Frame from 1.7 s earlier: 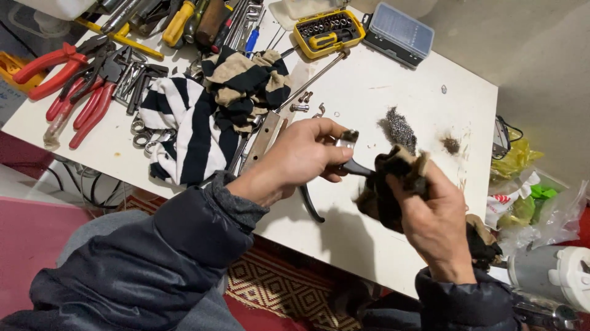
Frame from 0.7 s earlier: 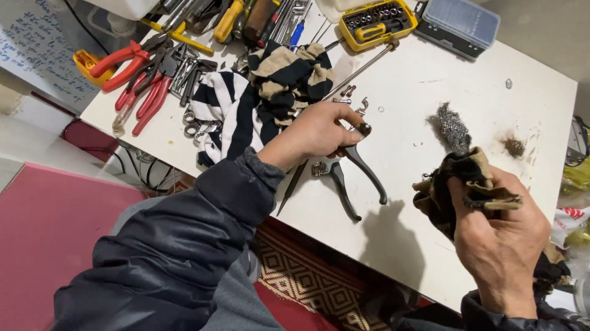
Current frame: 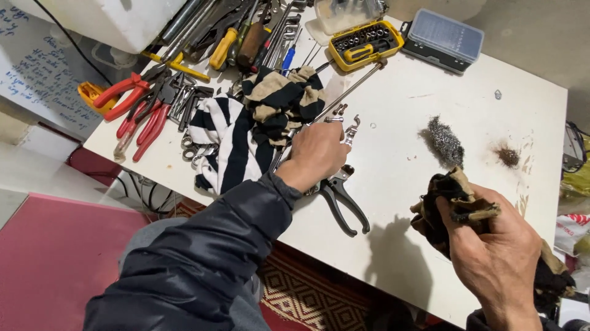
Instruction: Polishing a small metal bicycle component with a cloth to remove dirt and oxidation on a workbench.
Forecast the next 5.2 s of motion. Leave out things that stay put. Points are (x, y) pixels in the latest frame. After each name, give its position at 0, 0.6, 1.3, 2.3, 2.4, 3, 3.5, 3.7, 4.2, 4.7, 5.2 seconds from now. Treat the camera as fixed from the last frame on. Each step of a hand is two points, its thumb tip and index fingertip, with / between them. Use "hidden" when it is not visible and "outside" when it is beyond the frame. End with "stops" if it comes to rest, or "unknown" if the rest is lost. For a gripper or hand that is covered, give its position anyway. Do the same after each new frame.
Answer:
dirty black and tan striped rag: (447, 210) (469, 207) (462, 203) (477, 219) (473, 222) (459, 229) (459, 217) (455, 224) (457, 220) (452, 224) (451, 228)
left hand: (347, 146)/(336, 143) (347, 132)/(342, 138) (422, 202)/(443, 208) (433, 187)/(439, 194) (435, 191)/(442, 198) (442, 185)/(433, 202) (437, 200)/(427, 213) (437, 188)/(437, 203) (441, 196)/(438, 212) (443, 205)/(435, 219) (446, 208)/(440, 225)
right hand: (442, 201)/(449, 186) (475, 197)/(470, 195) (460, 192)/(450, 210) (483, 205)/(476, 192) (486, 206)/(471, 209) (470, 211)/(467, 193) (448, 221)/(448, 192) (456, 211)/(474, 196) (472, 201)/(467, 191) (455, 200)/(454, 189) (453, 197)/(452, 187)

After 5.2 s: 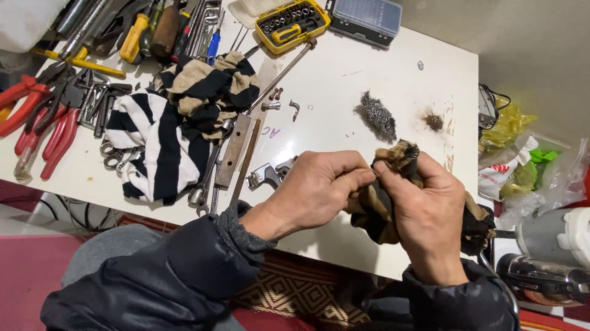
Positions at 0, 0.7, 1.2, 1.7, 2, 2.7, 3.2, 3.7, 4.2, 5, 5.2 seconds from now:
dirty black and tan striped rag: (380, 193) (381, 191) (387, 189) (378, 197) (397, 183) (388, 174) (366, 204) (355, 216) (371, 209) (371, 220) (368, 220)
left hand: (373, 175)/(370, 192) (364, 172)/(366, 187) (355, 157)/(361, 168) (351, 152)/(360, 164) (354, 161)/(355, 170) (361, 159)/(366, 163) (362, 167)/(363, 149) (369, 177)/(377, 163) (364, 166)/(368, 166) (367, 174)/(364, 166) (371, 182)/(370, 165)
right hand: (378, 164)/(377, 155) (377, 171)/(377, 154) (393, 175)/(397, 168) (374, 185)/(368, 168) (407, 168)/(409, 151) (395, 174)/(393, 151) (370, 190)/(382, 165) (364, 202)/(377, 138) (391, 189)/(384, 171) (380, 181)/(373, 179) (381, 184)/(375, 179)

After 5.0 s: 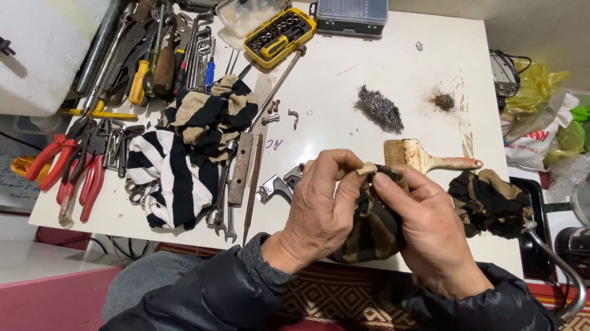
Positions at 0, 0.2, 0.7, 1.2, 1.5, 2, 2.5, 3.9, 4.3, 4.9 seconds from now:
dirty black and tan striped rag: (372, 219) (371, 219) (365, 222) (368, 224) (371, 225) (365, 226) (370, 227) (370, 208) (389, 197) (385, 199)
left hand: (357, 174)/(356, 166) (365, 180)/(362, 163) (365, 182)/(368, 175) (366, 183)/(365, 179) (370, 187)/(363, 186) (360, 183)/(369, 176) (368, 188)/(375, 180) (354, 194)/(367, 148) (371, 195)/(370, 151) (372, 188)/(372, 154)
right hand: (378, 178)/(370, 176) (380, 181)/(374, 175) (376, 183)/(377, 178) (377, 184)/(384, 193) (382, 188)/(378, 179) (376, 194)/(374, 180) (385, 189)/(381, 189) (384, 189)/(379, 166) (410, 176)/(404, 168) (410, 177)/(405, 172)

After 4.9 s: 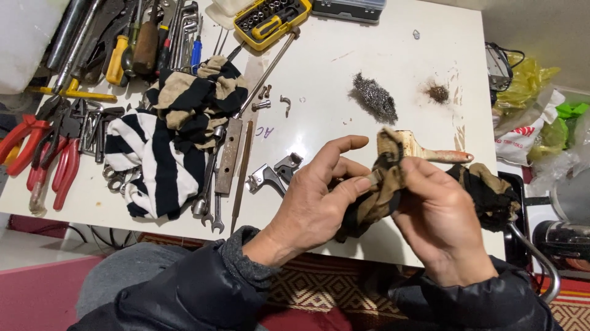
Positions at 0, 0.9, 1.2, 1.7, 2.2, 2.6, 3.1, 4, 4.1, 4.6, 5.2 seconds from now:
dirty black and tan striped rag: (378, 191) (370, 176) (392, 175) (377, 181) (375, 182) (380, 190) (380, 191) (377, 194) (370, 195) (366, 202) (381, 193)
small metal clamp band: (372, 180) (364, 196) (362, 195) (364, 199) (365, 198) (363, 194) (366, 183) (365, 165) stops
left hand: (367, 180)/(368, 144) (365, 178)/(371, 180) (363, 180)/(370, 181) (366, 182)/(370, 195) (366, 183)/(373, 190) (368, 182)/(375, 187) (364, 170)/(371, 181) (355, 172)/(367, 167) (360, 175)/(374, 172) (367, 182)/(373, 179) (358, 175)/(368, 163)
right hand: (404, 169)/(400, 163) (381, 178)/(380, 171) (416, 158)/(416, 152) (384, 172)/(383, 169) (377, 178)/(373, 171) (392, 179)/(389, 161) (385, 172)/(383, 173) (403, 169)/(406, 153) (386, 176)/(389, 163) (385, 170)/(387, 167) (409, 158)/(415, 148)

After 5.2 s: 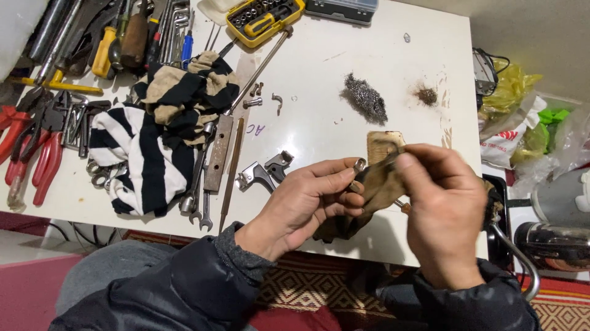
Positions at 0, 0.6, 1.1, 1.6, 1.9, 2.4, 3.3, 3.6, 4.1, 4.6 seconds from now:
dirty black and tan striped rag: (373, 193) (353, 193) (361, 195) (356, 204) (344, 213) (366, 187) (358, 189) (373, 188) (372, 183) (370, 183)
small metal clamp band: (360, 166) (356, 187) (368, 177) (367, 177) (364, 174) (360, 170) (363, 176) (365, 178) (364, 180) (363, 190)
left hand: (351, 174)/(360, 163) (354, 178)/(365, 180) (361, 189)/(369, 174) (358, 187)/(368, 174) (352, 185)/(361, 183) (348, 174)/(362, 166) (355, 182)/(357, 167) (361, 188)/(363, 177) (365, 195)/(363, 177) (364, 196)/(359, 188)
right hand: (401, 158)/(407, 149) (370, 182)/(365, 165) (374, 185)/(376, 177) (377, 184)/(379, 174) (365, 186)/(361, 186) (408, 163)/(414, 149) (370, 179)/(373, 168) (391, 167)/(399, 154) (391, 169)/(397, 154) (380, 173)/(388, 165)

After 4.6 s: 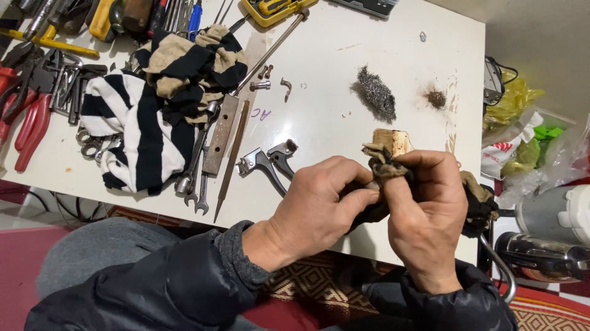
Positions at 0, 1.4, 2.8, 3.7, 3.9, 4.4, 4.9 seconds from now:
dirty black and tan striped rag: (381, 179) (382, 197) (369, 209) (366, 213) (365, 206) (349, 211) (357, 194)
small metal clamp band: (373, 186) (378, 182) (377, 180) (371, 176) (369, 176) (359, 162) hidden
left hand: (374, 192)/(369, 184) (373, 187)/(377, 182) (370, 181)/(378, 171) (367, 179)/(372, 176) (359, 169)/(363, 167) (346, 157)/(354, 153) (354, 166)/(358, 166)
right hand: (391, 171)/(401, 163) (398, 162)/(405, 155) (396, 180)/(394, 160) (380, 179)/(370, 177) (400, 156)/(390, 162) (368, 204)/(376, 205) (377, 186)/(380, 169)

